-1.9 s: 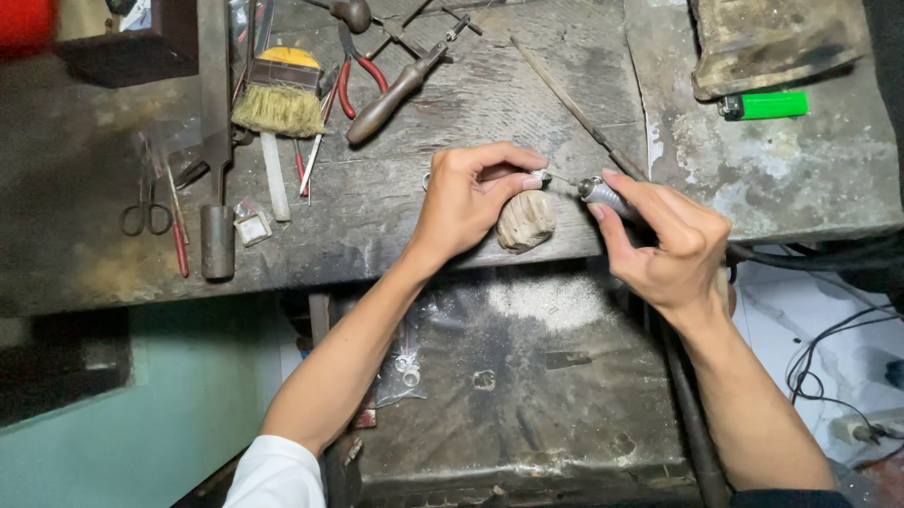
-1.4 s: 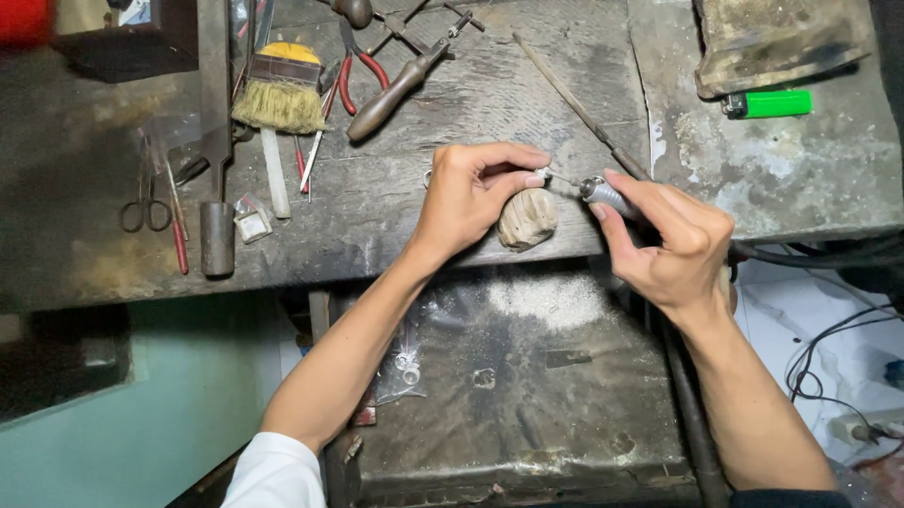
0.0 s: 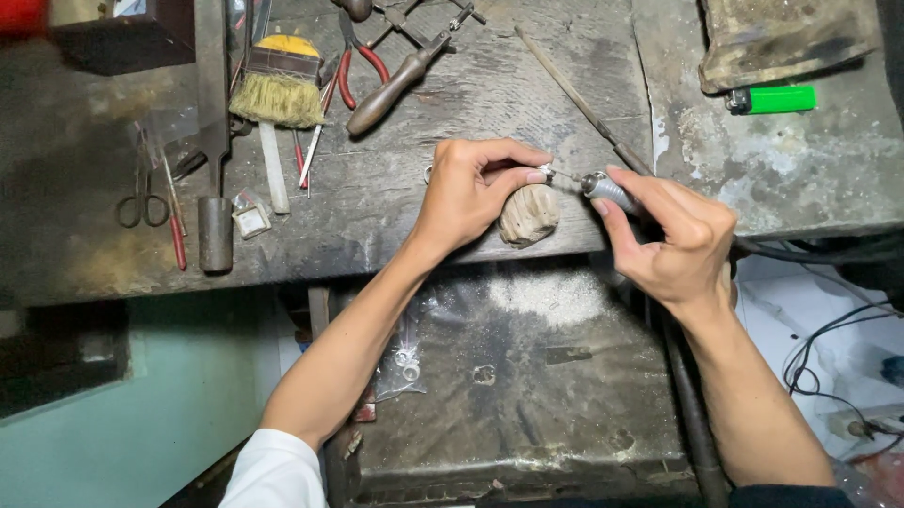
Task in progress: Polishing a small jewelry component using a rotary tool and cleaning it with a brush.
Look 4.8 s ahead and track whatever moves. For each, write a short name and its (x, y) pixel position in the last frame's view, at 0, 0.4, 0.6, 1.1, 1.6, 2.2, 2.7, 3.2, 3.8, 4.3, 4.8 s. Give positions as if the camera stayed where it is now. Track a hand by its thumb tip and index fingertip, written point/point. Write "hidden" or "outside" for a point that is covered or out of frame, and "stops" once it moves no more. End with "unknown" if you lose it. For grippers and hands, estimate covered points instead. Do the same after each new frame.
left hand: (542, 175)/(546, 160) (543, 175)/(546, 159) (543, 175)/(548, 157) (544, 175)/(548, 157) (543, 175)/(549, 158) (540, 169)/(557, 140) (542, 171)/(554, 164) (541, 171)/(542, 175) (535, 170)/(550, 168) (536, 170)/(554, 169) (537, 169)/(559, 164)

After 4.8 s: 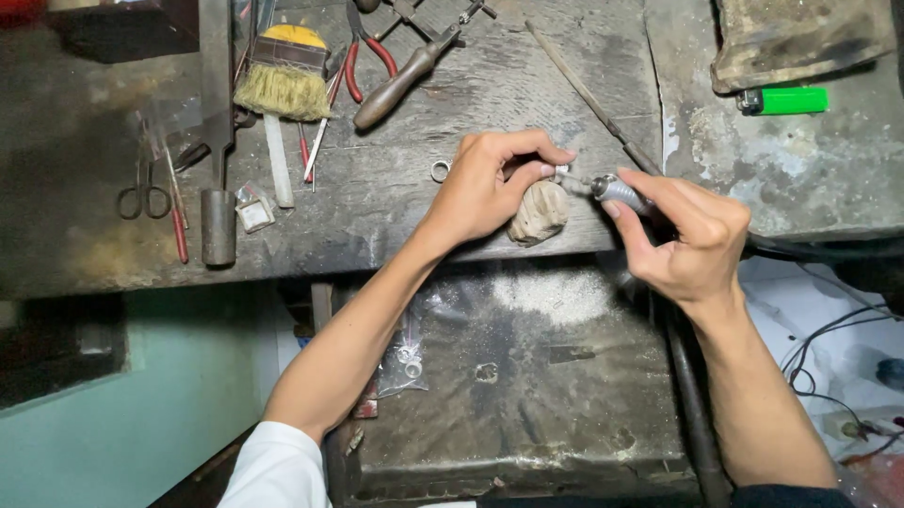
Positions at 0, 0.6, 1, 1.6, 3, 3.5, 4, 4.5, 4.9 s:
left hand: (547, 166)/(570, 161) (548, 165)/(574, 159) (550, 166)/(574, 159) (545, 166)/(569, 164) (540, 169)/(562, 164) (538, 167)/(568, 162) (542, 168)/(569, 164) (553, 169)/(550, 151) (552, 168)/(561, 154)
right hand: (612, 198)/(624, 179) (612, 199)/(622, 181) (611, 201)/(618, 184) (609, 203)/(619, 182) (617, 200)/(631, 180) (615, 201)/(627, 181) (613, 200)/(627, 180) (626, 188)/(637, 164) (622, 189)/(631, 167)

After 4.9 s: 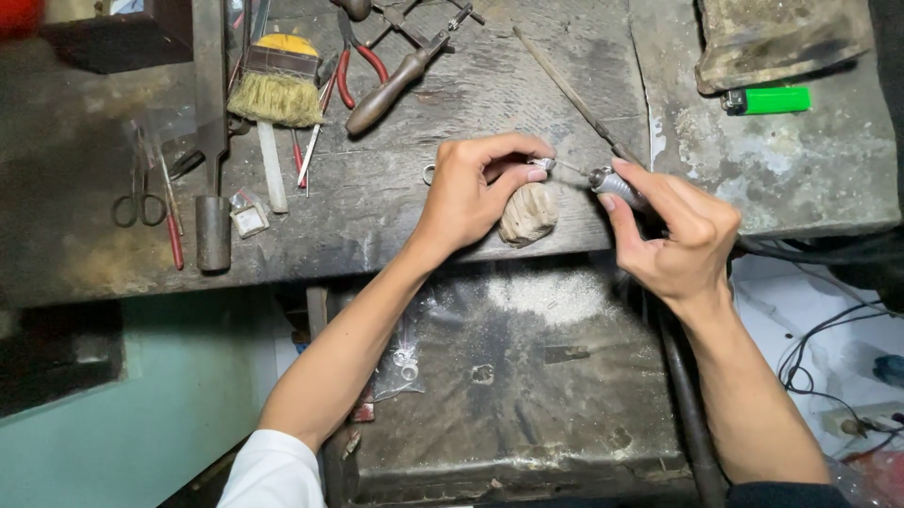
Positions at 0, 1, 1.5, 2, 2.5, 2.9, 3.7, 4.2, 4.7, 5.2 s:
left hand: (542, 169)/(550, 156) (544, 170)/(554, 159) (544, 170)/(554, 160) (546, 165)/(568, 152) (537, 166)/(553, 162) (533, 169)/(550, 163) (539, 168)/(551, 164) (541, 168)/(556, 164) stops
right hand: (611, 189)/(618, 167) (604, 192)/(610, 173) (604, 193)/(612, 172) (603, 201)/(611, 182) stops

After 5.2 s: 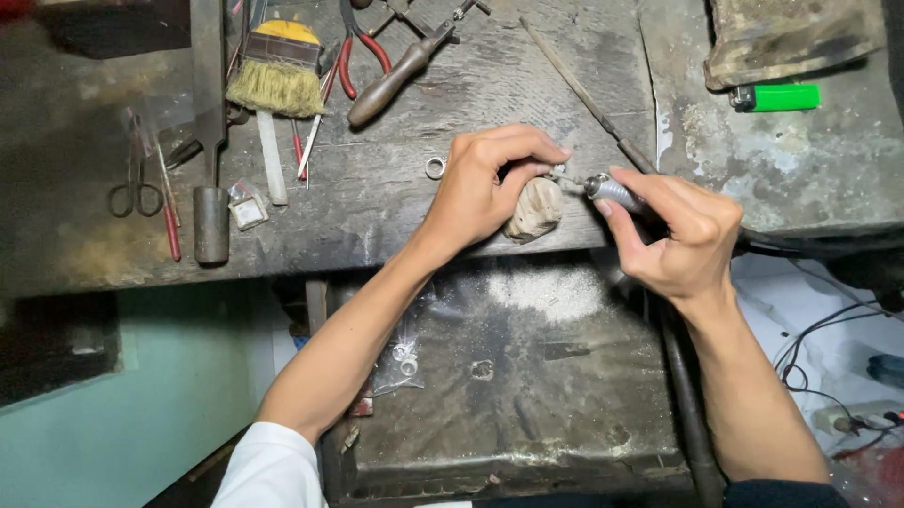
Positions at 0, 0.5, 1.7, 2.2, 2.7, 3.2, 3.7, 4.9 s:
small silver ring: (558, 169) (558, 168) (554, 151) (548, 149) (545, 152) (548, 154) stops
gray rotary tool handpiece: (610, 190) (612, 192) (628, 185) (617, 177) (603, 183) stops
left hand: (546, 162)/(565, 159) (543, 163)/(562, 161) (546, 161)/(559, 145) (553, 160)/(560, 118) (554, 166)/(559, 142) stops
right hand: (604, 196)/(616, 177) (607, 197)/(616, 178) (626, 190)/(635, 168) (610, 182)/(618, 156) (594, 188)/(601, 164) (596, 191)/(604, 166) (595, 190)/(604, 165) (601, 185)/(609, 164)

